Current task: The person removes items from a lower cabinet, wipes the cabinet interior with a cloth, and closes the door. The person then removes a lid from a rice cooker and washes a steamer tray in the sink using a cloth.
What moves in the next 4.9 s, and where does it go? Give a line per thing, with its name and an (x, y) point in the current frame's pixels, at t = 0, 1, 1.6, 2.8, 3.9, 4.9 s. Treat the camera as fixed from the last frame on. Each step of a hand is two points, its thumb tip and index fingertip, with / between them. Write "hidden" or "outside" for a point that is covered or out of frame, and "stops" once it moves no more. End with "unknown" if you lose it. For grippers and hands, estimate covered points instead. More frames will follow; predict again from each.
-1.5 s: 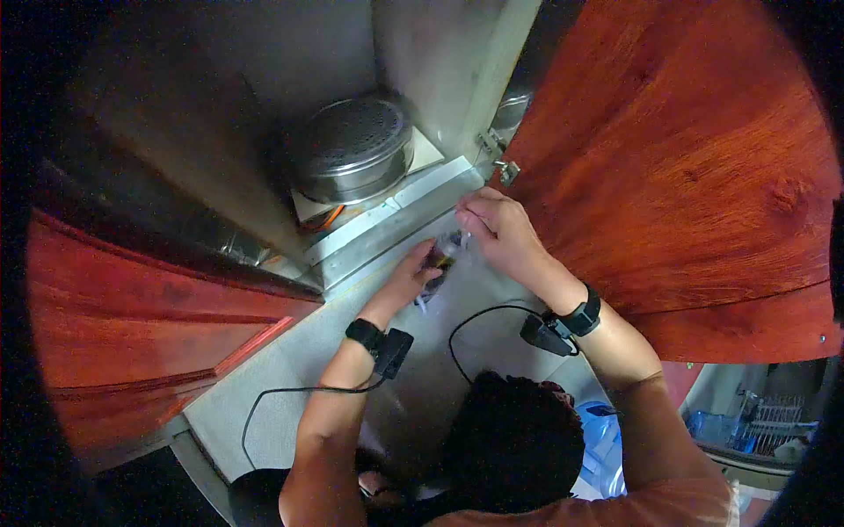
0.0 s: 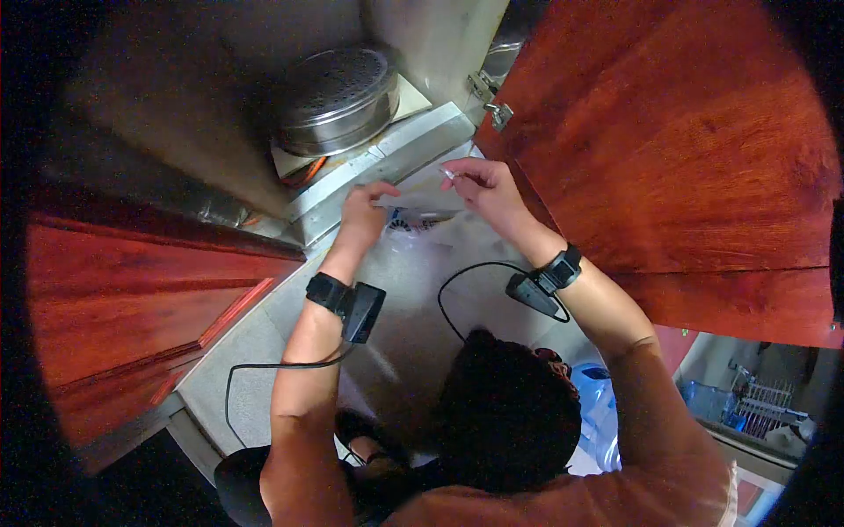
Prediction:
spray can in clear plastic bag: (417, 216) (502, 183) hidden (396, 174) (413, 187) outside
left hand: (380, 212)/(394, 194) (486, 153)/(509, 127) (495, 101)/(493, 75) (363, 145)/(371, 140) (368, 201)/(339, 152) (312, 156)/(319, 101)
right hand: (455, 179)/(440, 166) (502, 199)/(485, 140) (430, 155)/(425, 146) (430, 169)/(433, 162) (416, 171)/(429, 163) outside

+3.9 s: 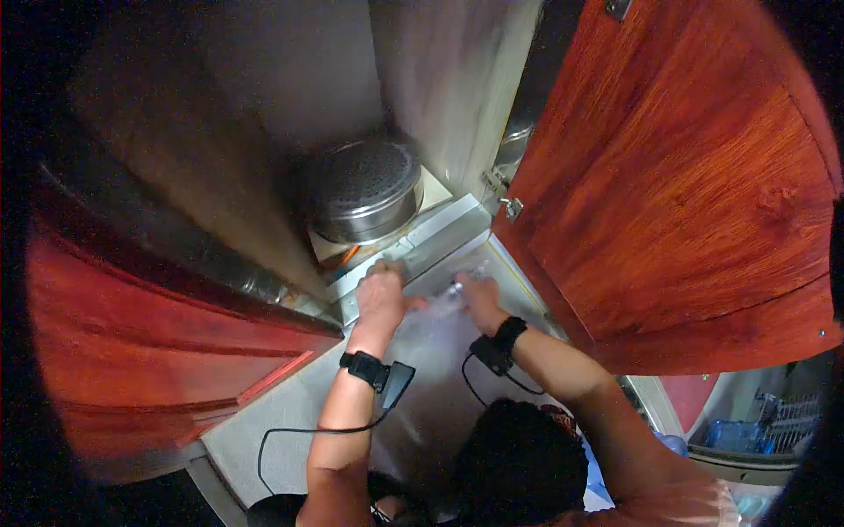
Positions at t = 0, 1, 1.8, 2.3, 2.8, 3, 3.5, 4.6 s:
spray can in clear plastic bag: (450, 292) (375, 76) (395, 87) (391, 110) (408, 110) stops
left hand: (421, 312)/(396, 274) (370, 271)/(372, 227) (387, 228)/(389, 189) (401, 255)/(398, 212) (423, 306)/(426, 268) (439, 351)/(455, 328) outside/(307, 512) unknown
right hand: (453, 283)/(461, 274) (362, 78)/(377, 57) (385, 85)/(400, 70) (399, 88)/(409, 76) (443, 208)/(446, 197) (458, 254)/(459, 246) (403, 336)/(401, 315) (465, 414)/(472, 370)

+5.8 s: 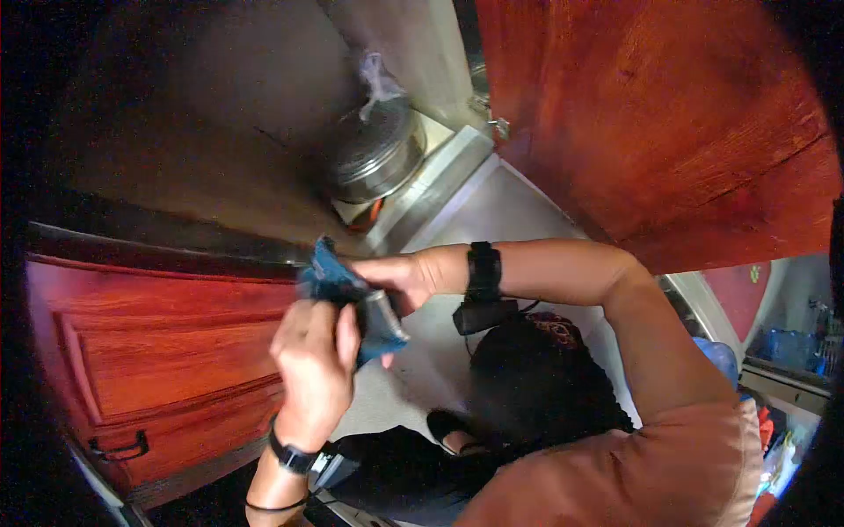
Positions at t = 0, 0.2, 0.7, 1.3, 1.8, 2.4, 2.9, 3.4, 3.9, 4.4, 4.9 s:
blue-gray cleaning cloth: (353, 303) (378, 261) (358, 221) (406, 187) (392, 171) (446, 148) (541, 281) (488, 279) (425, 232) (615, 313) hidden
red wooden cabinet door: (666, 132) (666, 132) (666, 132) (666, 132) (666, 132) (666, 132) (666, 132) (666, 132) (699, 142) (764, 154) (728, 102)
left hand: (345, 315)/(330, 329) (385, 299)/(369, 293) (402, 309)/(394, 298) (396, 310)/(388, 297) (408, 302)/(400, 288) (438, 308)/(435, 291) (473, 274)/(480, 263) (469, 262)/(465, 244) (449, 244)/(442, 234) (488, 265)/(472, 251) unknown
right hand: (329, 264)/(322, 307) (358, 249)/(355, 243) (374, 232)/(369, 226) (446, 199)/(445, 186) (422, 183)/(407, 179) (455, 159)/(457, 156) (517, 262)/(505, 249) (604, 265)/(594, 263) (716, 239)/(725, 225) (830, 234)/(817, 225) unknown

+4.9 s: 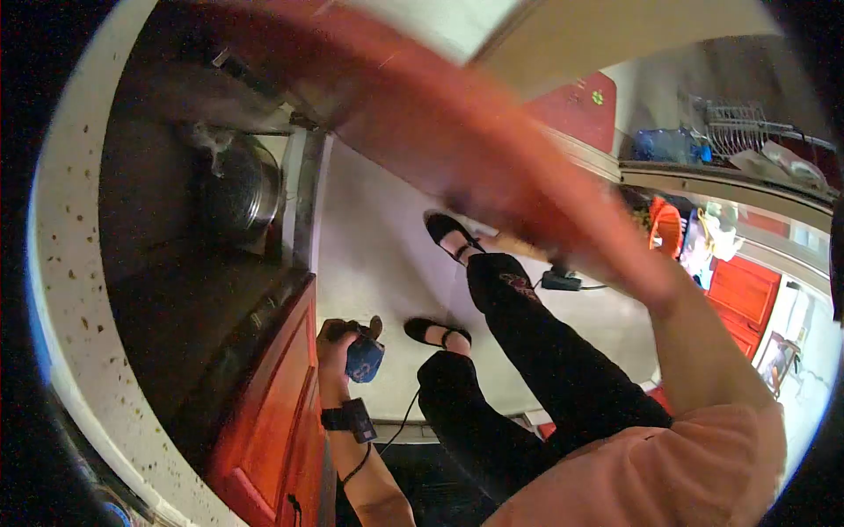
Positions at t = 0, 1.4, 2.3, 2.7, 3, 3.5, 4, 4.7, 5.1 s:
blue-gray cleaning cloth: (361, 353) (376, 379) (501, 452) (510, 487) (391, 524) (320, 516) (313, 485) stops
large blue water jug: hidden (456, 221) (460, 171) stops
left hand: (355, 335)/(348, 328) (377, 394)/(309, 364) (472, 526)/(456, 514) outside outside outside outside outside outside
right hand: (476, 245)/(474, 221) (468, 245)/(480, 232) (474, 468)/(486, 448) outside outside outside outside outside outside

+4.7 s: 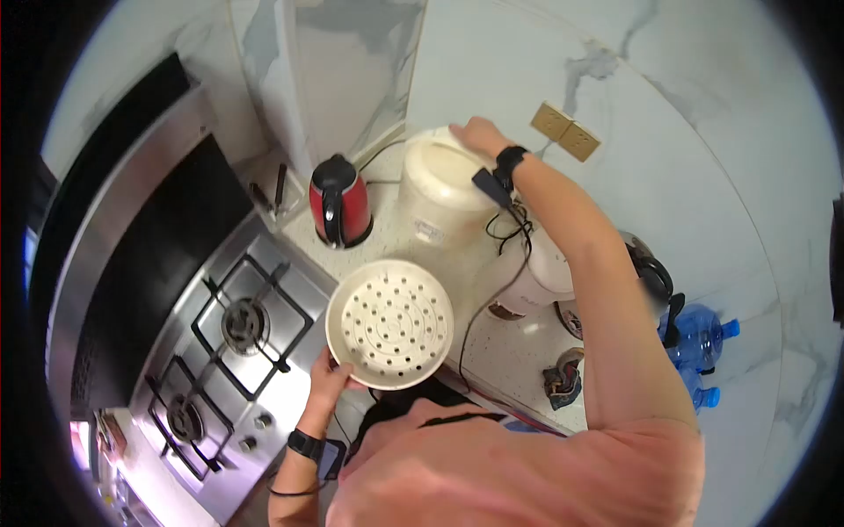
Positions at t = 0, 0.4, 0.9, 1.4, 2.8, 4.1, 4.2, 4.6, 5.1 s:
white perforated steamer tray: (389, 324) (359, 299) (378, 238) (453, 128) (463, 151) (287, 211) (288, 216) (356, 233) (379, 287)
cream rice cooker lid: (451, 166) (457, 166) (529, 140) (549, 154) (548, 152) (469, 168) (471, 161) stops
left hand: (348, 359)/(343, 337) (324, 340)/(317, 322) (330, 271)/(321, 254) (426, 127)/(419, 124) (427, 134)/(422, 130) (247, 264)/(233, 262) (252, 264)/(238, 261) (315, 268)/(302, 258) (341, 325)/(329, 319)
right hand: (450, 123)/(467, 127) (428, 127)/(440, 136) (556, 93)/(536, 112) (581, 112)/(567, 116) (577, 106)/(564, 108) (473, 99)/(466, 117) (492, 84)/(476, 102) (661, 163)/(619, 171) (548, 379)/(569, 347)

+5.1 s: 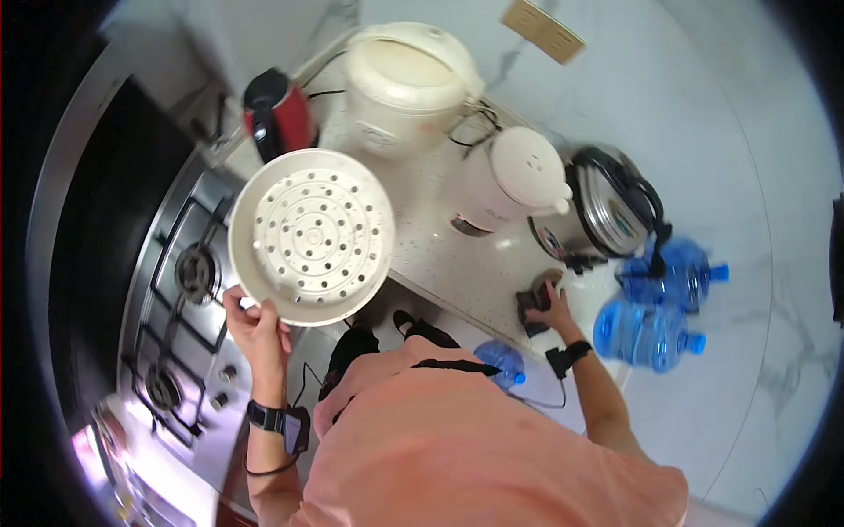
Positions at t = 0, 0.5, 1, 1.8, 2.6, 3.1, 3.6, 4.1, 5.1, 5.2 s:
blue-gray cleaning cloth: (537, 303) (523, 333) (394, 475) outside outside outside outside outside (176, 524) (176, 526)
white perforated steamer tray: (313, 237) (331, 385) outside outside outside outside outside outside stops
left hand: (269, 296)/(255, 290) (323, 447)/(310, 450) outside outside outside outside outside outside stops
right hand: (526, 316)/(548, 279) (516, 330)/(515, 307) (379, 470)/(370, 467) outside outside outside outside/(172, 523) stops

